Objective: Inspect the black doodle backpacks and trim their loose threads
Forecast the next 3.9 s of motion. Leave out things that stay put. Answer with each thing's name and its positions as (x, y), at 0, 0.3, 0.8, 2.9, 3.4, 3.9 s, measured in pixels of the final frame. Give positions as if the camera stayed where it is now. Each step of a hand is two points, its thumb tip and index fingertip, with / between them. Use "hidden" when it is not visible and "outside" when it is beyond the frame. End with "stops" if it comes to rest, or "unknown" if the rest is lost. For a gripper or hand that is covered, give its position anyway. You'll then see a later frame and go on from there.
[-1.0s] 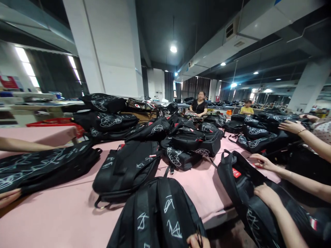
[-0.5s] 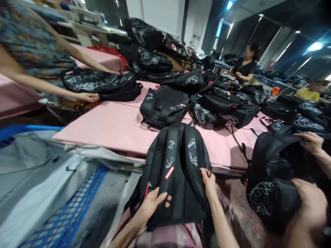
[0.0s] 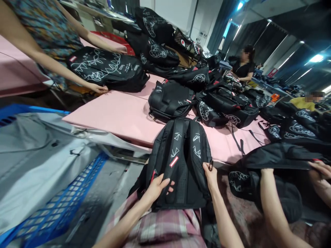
black doodle backpack: (178, 165) (179, 166) (182, 161) hidden (171, 162) hidden
small thread snips: (211, 165) (206, 169) (218, 135) hidden (212, 144) (234, 144)
left hand: (172, 179)/(171, 178) (170, 172)/(168, 173) (167, 126)/(162, 115) unknown
right hand: (203, 164)/(202, 164) (198, 168)/(204, 159) (224, 134)/(222, 133) unknown

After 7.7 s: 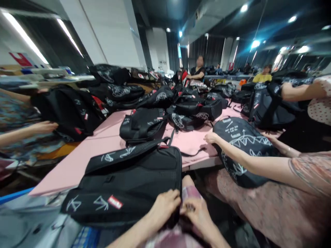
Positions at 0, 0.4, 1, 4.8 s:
black doodle backpack: (127, 186) (132, 181) (131, 181) (144, 186)
small thread snips: (189, 207) (188, 202) (185, 200) (182, 165)
left hand: (177, 203)/(178, 204) (178, 192)/(178, 195) (179, 192)/(179, 194) unknown
right hand: (182, 208)/(182, 208) (187, 205)/(187, 201) (187, 199)/(185, 198) (175, 164)/(176, 166)

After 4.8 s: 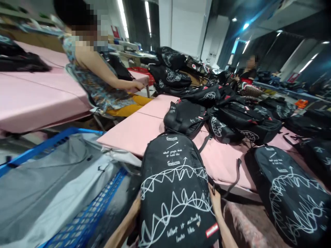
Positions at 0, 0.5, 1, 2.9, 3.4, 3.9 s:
black doodle backpack: (176, 193) hidden hidden hidden (90, 194) (90, 194)
black doodle backpack: (185, 118) (185, 118) (183, 120) hidden (190, 161) (195, 161)
small thread snips: (213, 188) (195, 161) (220, 164) hidden hidden (239, 215)
right hand: (207, 184)/(204, 183) (190, 159)/(186, 162) (222, 167)/(221, 161) unknown

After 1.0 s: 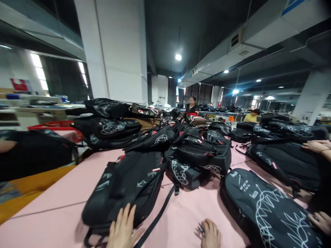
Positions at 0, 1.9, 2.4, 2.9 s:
black doodle backpack: (127, 189) hidden outside outside
small thread snips: (201, 230) hidden hidden outside
left hand: (134, 230)/(133, 213) outside outside outside

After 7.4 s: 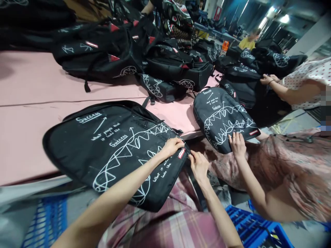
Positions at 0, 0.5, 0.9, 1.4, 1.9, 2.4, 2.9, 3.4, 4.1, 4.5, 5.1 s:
black doodle backpack: (122, 150) (125, 146) (121, 142) (121, 145) (125, 152) (119, 156) (112, 159) stops
small thread snips: (188, 151) (196, 151) (194, 157) (192, 157) (190, 150) (184, 157) (178, 159) (174, 160) (172, 163) (170, 164) (172, 163)
left hand: (183, 144)/(183, 147) (184, 148)/(189, 147) (186, 148)/(186, 150) (185, 148)/(185, 150) (186, 146)/(189, 148) (159, 195)/(170, 185) (163, 177)/(166, 171) (161, 172)/(163, 174) stops
right hand: (191, 156)/(190, 152) (198, 155)/(196, 151) (194, 157)/(193, 155) (193, 156)/(192, 154) (194, 153)/(191, 153) (184, 159)/(181, 155) (180, 162)/(177, 159) (176, 162)/(173, 160) (173, 165)/(170, 163) (170, 168)/(166, 166) (174, 166)/(170, 164)

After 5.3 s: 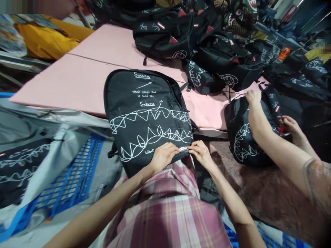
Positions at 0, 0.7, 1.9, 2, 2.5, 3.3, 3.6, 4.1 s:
small thread snips: (189, 147) (189, 148) (195, 144) (195, 144) (194, 145) (193, 146) (190, 146) (189, 146)
right hand: (190, 151)/(187, 148) (189, 151)/(186, 148) (197, 145)/(195, 146) (197, 145)/(195, 145) (194, 145)/(192, 145) (192, 145)/(191, 146) (191, 147)/(190, 147) (188, 147)/(187, 148)

